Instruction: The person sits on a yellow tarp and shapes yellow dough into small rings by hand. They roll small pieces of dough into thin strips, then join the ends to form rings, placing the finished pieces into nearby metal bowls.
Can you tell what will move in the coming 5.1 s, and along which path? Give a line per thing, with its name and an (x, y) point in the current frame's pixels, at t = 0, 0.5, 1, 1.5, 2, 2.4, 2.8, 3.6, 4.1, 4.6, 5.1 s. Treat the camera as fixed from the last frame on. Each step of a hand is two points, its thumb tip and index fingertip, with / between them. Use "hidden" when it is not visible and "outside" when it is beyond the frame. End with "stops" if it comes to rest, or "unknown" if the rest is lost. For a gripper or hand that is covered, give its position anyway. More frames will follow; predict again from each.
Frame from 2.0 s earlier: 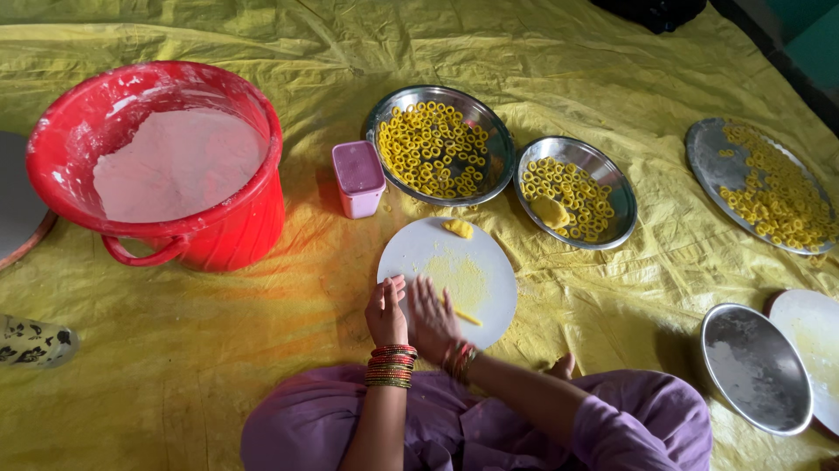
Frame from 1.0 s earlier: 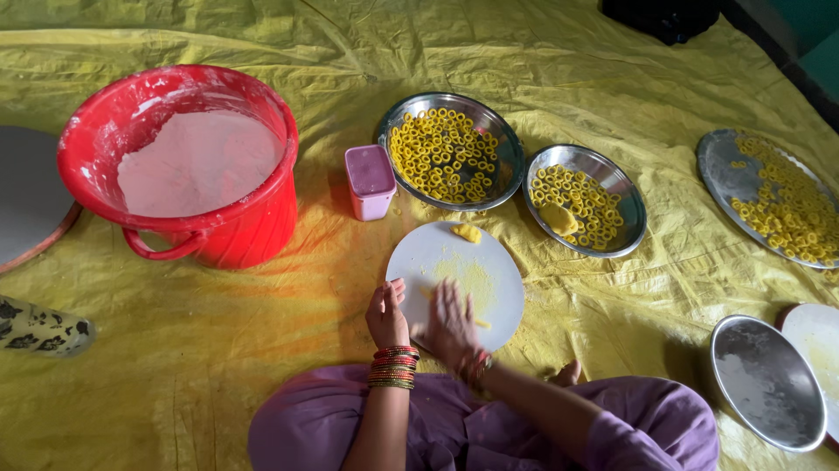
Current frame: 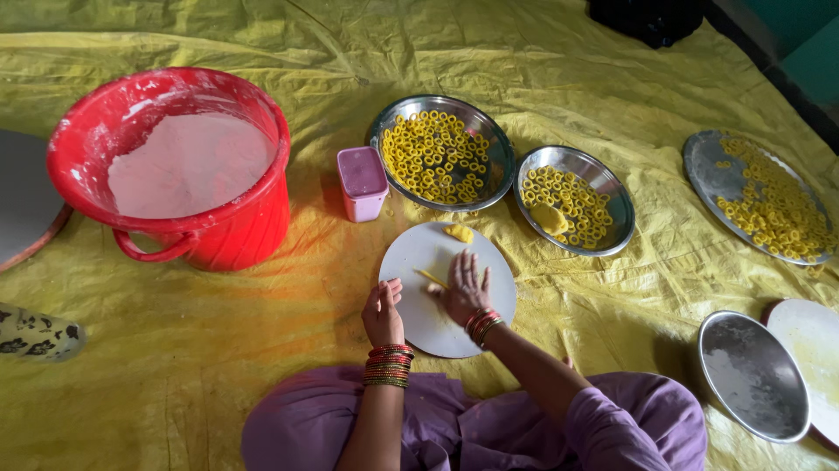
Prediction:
thin yellow dough strip: (439, 281) (439, 298) (443, 314) (456, 292) (458, 287) (443, 316) (452, 301) (458, 281) (456, 278) (449, 314) (438, 314)
right hand: (426, 287)/(459, 251) (425, 341)/(452, 297) (432, 373)/(453, 318) (452, 312)/(486, 277) (454, 307)/(489, 274) (446, 360)/(463, 315) (448, 340)/(475, 299) (431, 327)/(461, 289) (434, 290)/(471, 257) (410, 351)/(426, 300) (398, 359)/(410, 306)

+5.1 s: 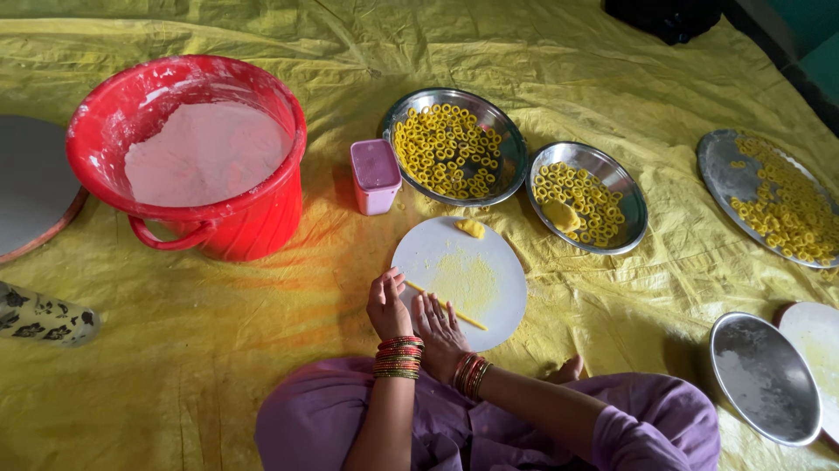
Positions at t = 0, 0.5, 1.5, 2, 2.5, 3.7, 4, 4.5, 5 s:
thin yellow dough strip: (446, 306) (464, 304) (435, 260) (447, 264) (455, 283) (470, 313) (435, 264) (444, 269) (439, 304)
right hand: (405, 349)/(418, 298) (400, 297)/(416, 253) (419, 277)/(446, 236) (424, 277)/(460, 241) (415, 299)/(448, 259) (398, 313)/(410, 265) (417, 280)/(447, 239) (419, 282)/(453, 245) (427, 351)/(448, 300)

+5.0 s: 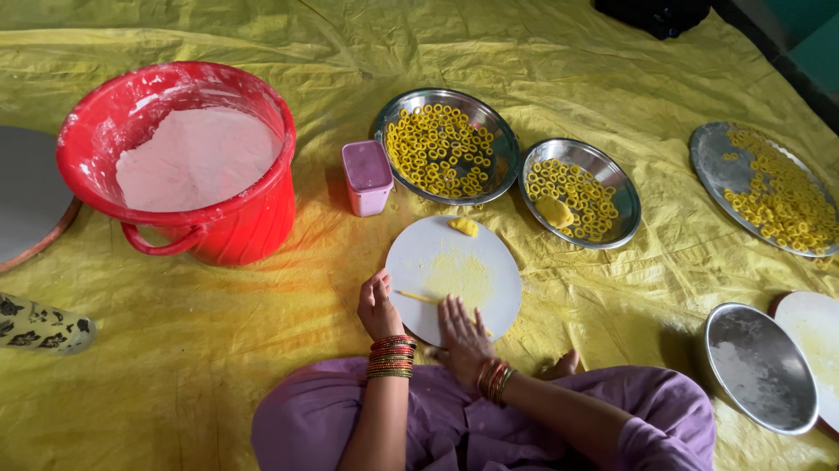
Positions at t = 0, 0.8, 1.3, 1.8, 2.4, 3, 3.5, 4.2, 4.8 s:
thin yellow dough strip: (434, 302) (452, 306) (464, 283) (465, 272) (467, 275) (458, 275) (451, 281) (450, 275) (434, 280)
right hand: (423, 349)/(442, 298) (444, 330)/(478, 291) (470, 311)/(491, 277) (465, 301)/(497, 264) (465, 308)/(500, 275) (444, 292)/(477, 257) (438, 306)/(469, 267) (434, 294)/(466, 257) (415, 309)/(444, 265)

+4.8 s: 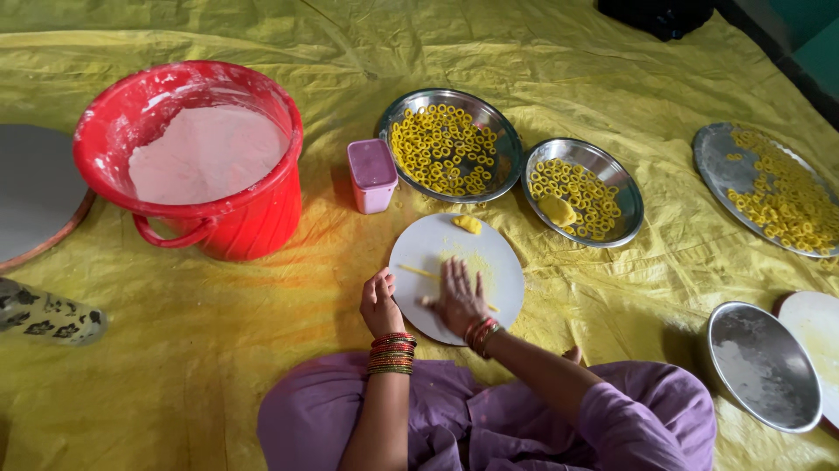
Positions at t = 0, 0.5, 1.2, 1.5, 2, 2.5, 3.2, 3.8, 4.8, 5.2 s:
thin yellow dough strip: (437, 277) (445, 304) (441, 309) (445, 311) (447, 312) (453, 304) (455, 302) (458, 299) (474, 311) (470, 312)
left hand: (379, 276)/(386, 270) (380, 276)/(389, 270) (387, 281)/(389, 274) (399, 302)/(392, 282) (400, 287)/(400, 291) (435, 301)/(437, 295) (453, 305)/(449, 292) (446, 294)/(438, 283) (455, 307)/(474, 284) (449, 304)/(461, 280)
right hand: (418, 306)/(447, 263) (415, 341)/(432, 292) (452, 333)/(466, 290) (491, 304)/(495, 286) (482, 310)/(481, 293) (466, 324)/(460, 294) (454, 319)/(450, 293) (462, 306)/(454, 300) (467, 298)/(460, 305) (468, 297)/(461, 301)

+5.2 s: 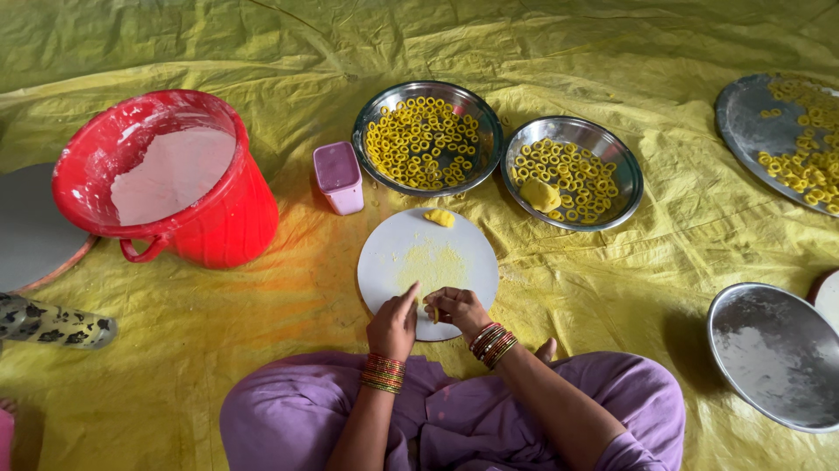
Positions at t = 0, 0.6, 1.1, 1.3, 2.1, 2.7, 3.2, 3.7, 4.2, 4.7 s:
thin yellow dough strip: (435, 313) (423, 306) (422, 308) (422, 308) (422, 308) (432, 314) (426, 294) (429, 293) (416, 305) (427, 311)
left hand: (410, 306)/(415, 282) (405, 301)/(395, 286) (406, 302)/(399, 286) (407, 301)/(403, 285) (414, 304)/(412, 290) (429, 289)/(428, 285) (403, 307)/(403, 300) (411, 311)/(410, 299) (398, 301)/(393, 289) (408, 310)/(411, 283)
right hand: (433, 297)/(427, 301) (435, 300)/(436, 292) (435, 288)/(430, 285) (431, 293)/(423, 294) (538, 218)/(540, 207) (459, 265)/(454, 256) (434, 292)/(427, 286) (438, 283)/(431, 286) (429, 309)/(420, 306) (429, 306)/(421, 308)

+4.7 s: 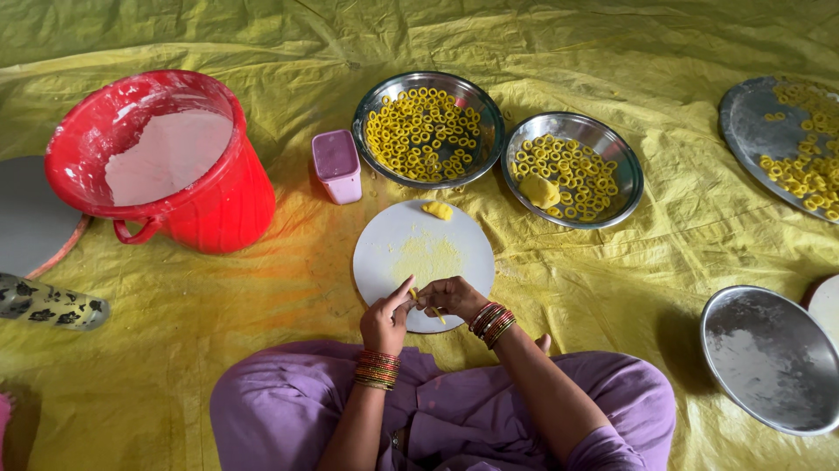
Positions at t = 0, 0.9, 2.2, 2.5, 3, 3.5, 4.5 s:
thin yellow dough strip: (425, 304) (423, 286) hidden hidden (433, 291) (433, 298) (412, 297)
small yellow dough ring: hidden (399, 291) (418, 301) (420, 298) hidden hidden hidden
left hand: (405, 302)/(409, 275) (395, 293)/(383, 275) (410, 299)/(406, 284) (405, 294)/(405, 282) (409, 296)/(405, 282) (416, 288)/(420, 282) (401, 301)/(401, 291)
right hand: (426, 298)/(419, 300) (428, 290)/(425, 280) (425, 295)/(416, 291) (428, 293)/(420, 288) (543, 219)/(552, 206) (463, 269)/(457, 260) (431, 303)/(426, 305)

